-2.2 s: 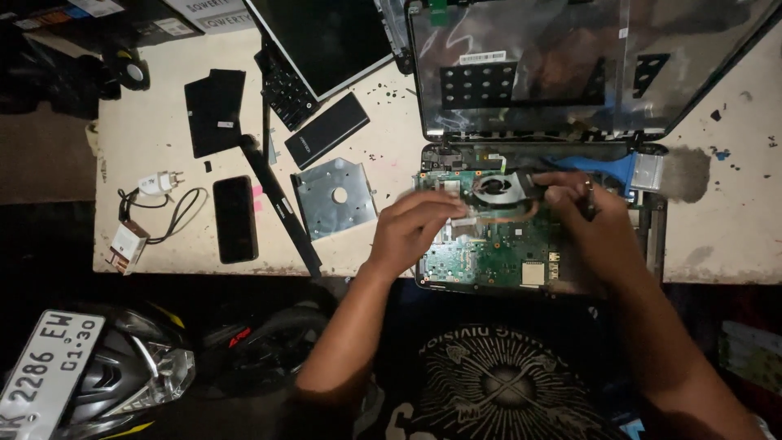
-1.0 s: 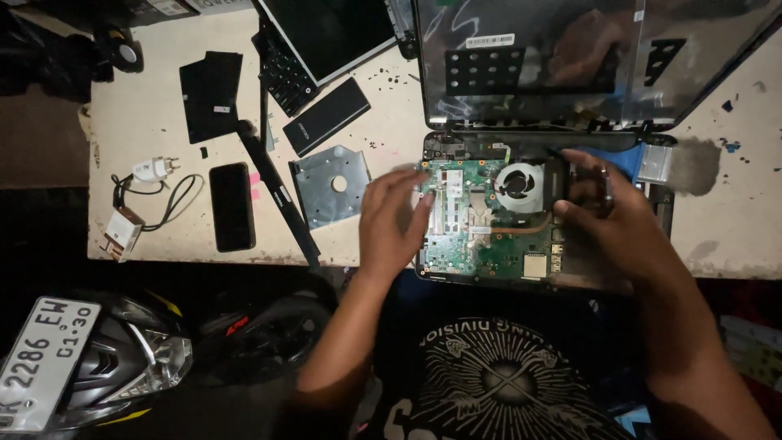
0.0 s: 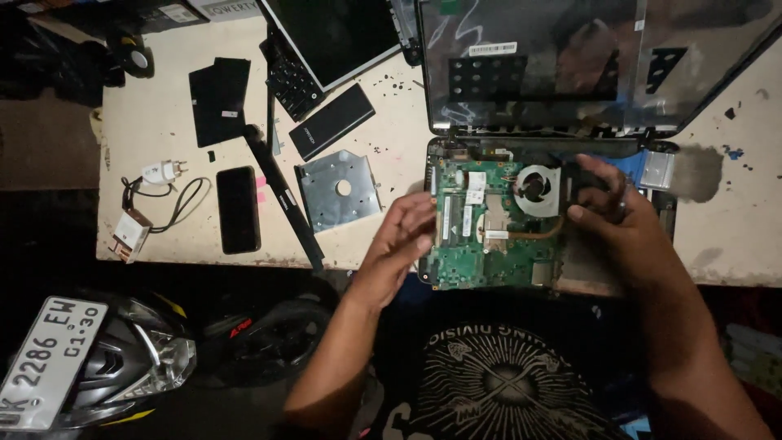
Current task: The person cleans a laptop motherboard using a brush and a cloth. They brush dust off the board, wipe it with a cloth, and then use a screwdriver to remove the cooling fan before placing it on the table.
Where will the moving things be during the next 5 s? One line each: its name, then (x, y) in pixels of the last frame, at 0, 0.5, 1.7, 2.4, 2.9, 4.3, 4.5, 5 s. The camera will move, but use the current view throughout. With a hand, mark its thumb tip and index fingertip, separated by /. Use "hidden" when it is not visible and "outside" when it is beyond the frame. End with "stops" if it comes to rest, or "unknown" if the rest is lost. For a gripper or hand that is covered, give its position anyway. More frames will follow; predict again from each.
green laptop motherboard: (494, 227) (494, 216) (448, 225) (451, 229) (449, 232) (441, 243) (440, 240) (429, 235)
cooling fan with copper heat pipe: (540, 200) (542, 193) (532, 195) (525, 202) (511, 202) (530, 209) (523, 206) (505, 205)
slim silver screwdriver: (621, 202) (624, 199) (679, 216) (659, 226) hidden hidden (602, 218) (769, 192)
left hand: (430, 242)/(429, 198) (451, 260)/(447, 264) (421, 273)/(413, 296) (421, 279)/(421, 322) (421, 271)/(412, 313) (399, 262)/(405, 252) (406, 249)/(407, 247) (388, 247)/(391, 242)
right hand: (573, 213)/(578, 160) (573, 211)/(580, 159) (586, 216)/(597, 134) (564, 252)/(588, 146) (545, 253)/(574, 159) (571, 222)/(549, 211) (572, 218)/(557, 200) (762, 208)/(777, 167)

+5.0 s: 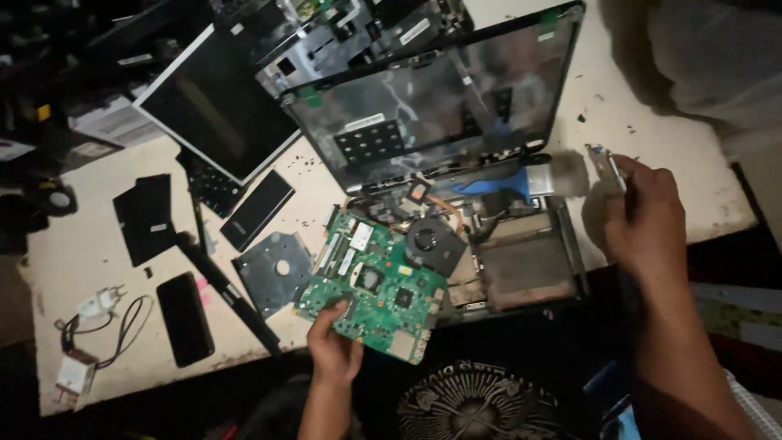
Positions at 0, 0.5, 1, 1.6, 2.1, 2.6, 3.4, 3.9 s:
green laptop motherboard: (373, 287) (372, 287) (377, 288) (385, 280) (394, 267) (397, 270) (382, 274) (355, 265)
cooling fan with copper heat pipe: (435, 238) (432, 239) (434, 241) (403, 245) (402, 226) (406, 225) (418, 240) (414, 244)
slim silver screwdriver: (617, 178) (613, 197) (612, 206) (612, 217) stops
left hand: (339, 309)/(341, 303) (337, 309)/(339, 305) (347, 308)/(349, 286) (356, 313)/(369, 304) (359, 298)/(366, 294) (362, 301)/(364, 305) (356, 313)/(362, 304) (359, 334)/(347, 313)
right hand: (618, 192)/(617, 156) (608, 201)/(604, 179) (606, 197)/(606, 176) (385, 248)/(373, 240) (394, 243)/(389, 231) (404, 237)/(397, 231) (431, 278)/(412, 213) (423, 274)/(415, 225)

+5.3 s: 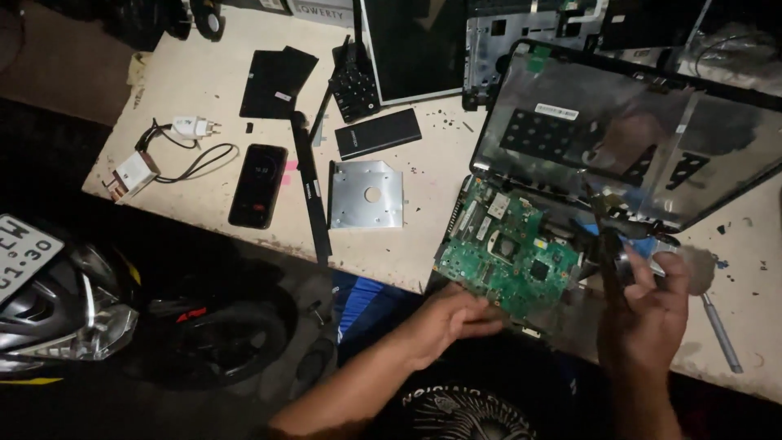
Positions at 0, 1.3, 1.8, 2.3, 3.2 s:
cooling fan with copper heat pipe: (608, 244) (338, 146) (362, 121) (370, 121) (391, 125)
left hand: (483, 298)/(468, 306) (338, 161)/(333, 147) (350, 120)/(342, 113) (350, 122)/(319, 104) (479, 269)/(481, 249)
right hand: (625, 290)/(659, 261) (592, 319)/(619, 272) unknown

